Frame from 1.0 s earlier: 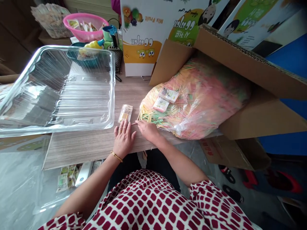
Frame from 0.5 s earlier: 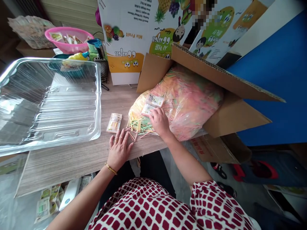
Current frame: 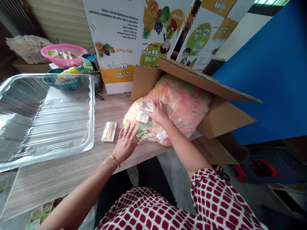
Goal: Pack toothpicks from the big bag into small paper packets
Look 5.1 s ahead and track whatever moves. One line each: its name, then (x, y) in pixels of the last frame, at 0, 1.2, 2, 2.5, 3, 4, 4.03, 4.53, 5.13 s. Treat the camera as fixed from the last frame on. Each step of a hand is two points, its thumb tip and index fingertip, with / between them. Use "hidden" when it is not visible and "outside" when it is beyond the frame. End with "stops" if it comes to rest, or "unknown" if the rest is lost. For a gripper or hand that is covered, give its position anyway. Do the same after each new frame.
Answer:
small printed toothpick packet: (142, 117) (143, 117) (137, 143) (113, 135) (113, 145) (112, 145) (111, 145) (111, 145) (108, 145)
left hand: (138, 140)/(139, 128) (137, 129)/(139, 128) (135, 136)/(138, 139) (112, 137)/(115, 137) (110, 147)/(113, 147) (110, 147)/(114, 146) (110, 147)/(114, 146) (109, 147)/(114, 146) (105, 146)/(111, 143)
right hand: (147, 111)/(151, 100) (145, 121)/(144, 122) (137, 131)/(139, 133) (139, 141)/(138, 141) (134, 130)/(133, 130) (127, 130)/(128, 128) (125, 131)/(128, 128) (126, 131)/(128, 127) (130, 127)/(129, 127)

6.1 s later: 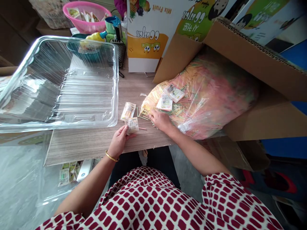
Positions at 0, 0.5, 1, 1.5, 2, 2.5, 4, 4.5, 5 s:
small printed toothpick packet: (132, 125) (139, 124) (142, 120) (144, 121) (148, 119) (147, 123) (152, 121) stops
bunch of yellow-orange toothpicks: (152, 113) (154, 110) (146, 122) (148, 120) (162, 113) (155, 121) (167, 112) (162, 114) (157, 118)
left hand: (129, 126)/(133, 125) (137, 123)/(140, 123) (140, 122)/(142, 122) (143, 124)/(145, 124) (145, 125)/(147, 123) (144, 123)/(147, 121) (149, 127)/(152, 125) (147, 126)/(151, 123) (146, 123)/(150, 121)
right hand: (149, 115)/(152, 114) (154, 107)/(151, 107) (145, 122)/(144, 118) (145, 120)/(146, 121) (172, 98)/(164, 111) (151, 119)/(148, 118) (170, 103)/(157, 110) (157, 110)/(147, 115) (156, 108)/(145, 111)

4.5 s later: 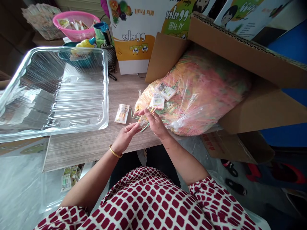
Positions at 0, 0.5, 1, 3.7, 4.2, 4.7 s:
bunch of yellow-orange toothpicks: (151, 112) (146, 117) (141, 122) hidden hidden hidden

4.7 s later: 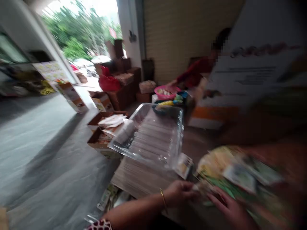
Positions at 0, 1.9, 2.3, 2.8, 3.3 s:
small printed toothpick packet: (203, 190) (181, 163) stops
left hand: (202, 199)/(203, 200) (193, 202)/(193, 188) (195, 203)/(193, 195) (237, 222)/(230, 228) (210, 214)/(209, 216)
right hand: (209, 197)/(207, 195) (191, 188)/(193, 193) (225, 186)/(233, 192) (235, 211)/(236, 216) (253, 218)/(243, 219)

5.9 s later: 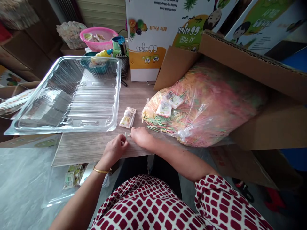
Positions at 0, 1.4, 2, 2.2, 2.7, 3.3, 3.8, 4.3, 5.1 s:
bunch of green toothpicks: hidden hidden (168, 124) (153, 134) hidden hidden hidden hidden (156, 131)
left hand: (126, 141)/(124, 142) (148, 133)/(147, 135) (146, 140)/(148, 142) (151, 144)/(152, 146) (146, 139)/(145, 134) (139, 136)/(139, 133) (144, 139)/(145, 128) (136, 138)/(138, 135) (153, 144)/(152, 151)

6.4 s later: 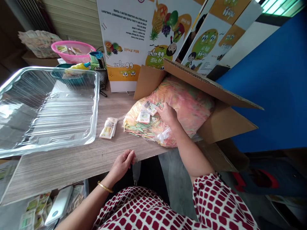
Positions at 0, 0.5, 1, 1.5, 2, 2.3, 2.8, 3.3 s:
small printed toothpick packet: (143, 117) (143, 117) (143, 116) (136, 126) (138, 145) (135, 135) (134, 137) (137, 137)
bunch of green toothpicks: hidden hidden hidden (140, 138) (148, 136) (150, 134) (148, 133) (143, 137)
left hand: (134, 152)/(135, 159) (135, 127)/(136, 120) (144, 132)/(142, 123) (135, 125)/(139, 130) (136, 139)/(141, 139) (134, 136)/(136, 138) (135, 139)/(137, 141) (135, 142)/(139, 141)
right hand: (157, 107)/(162, 106) (143, 121)/(145, 117) (147, 122)/(146, 122) (141, 139)/(137, 135) (140, 135)/(140, 136) (144, 134)/(144, 128) (144, 134)/(144, 130) (139, 140)/(140, 135)

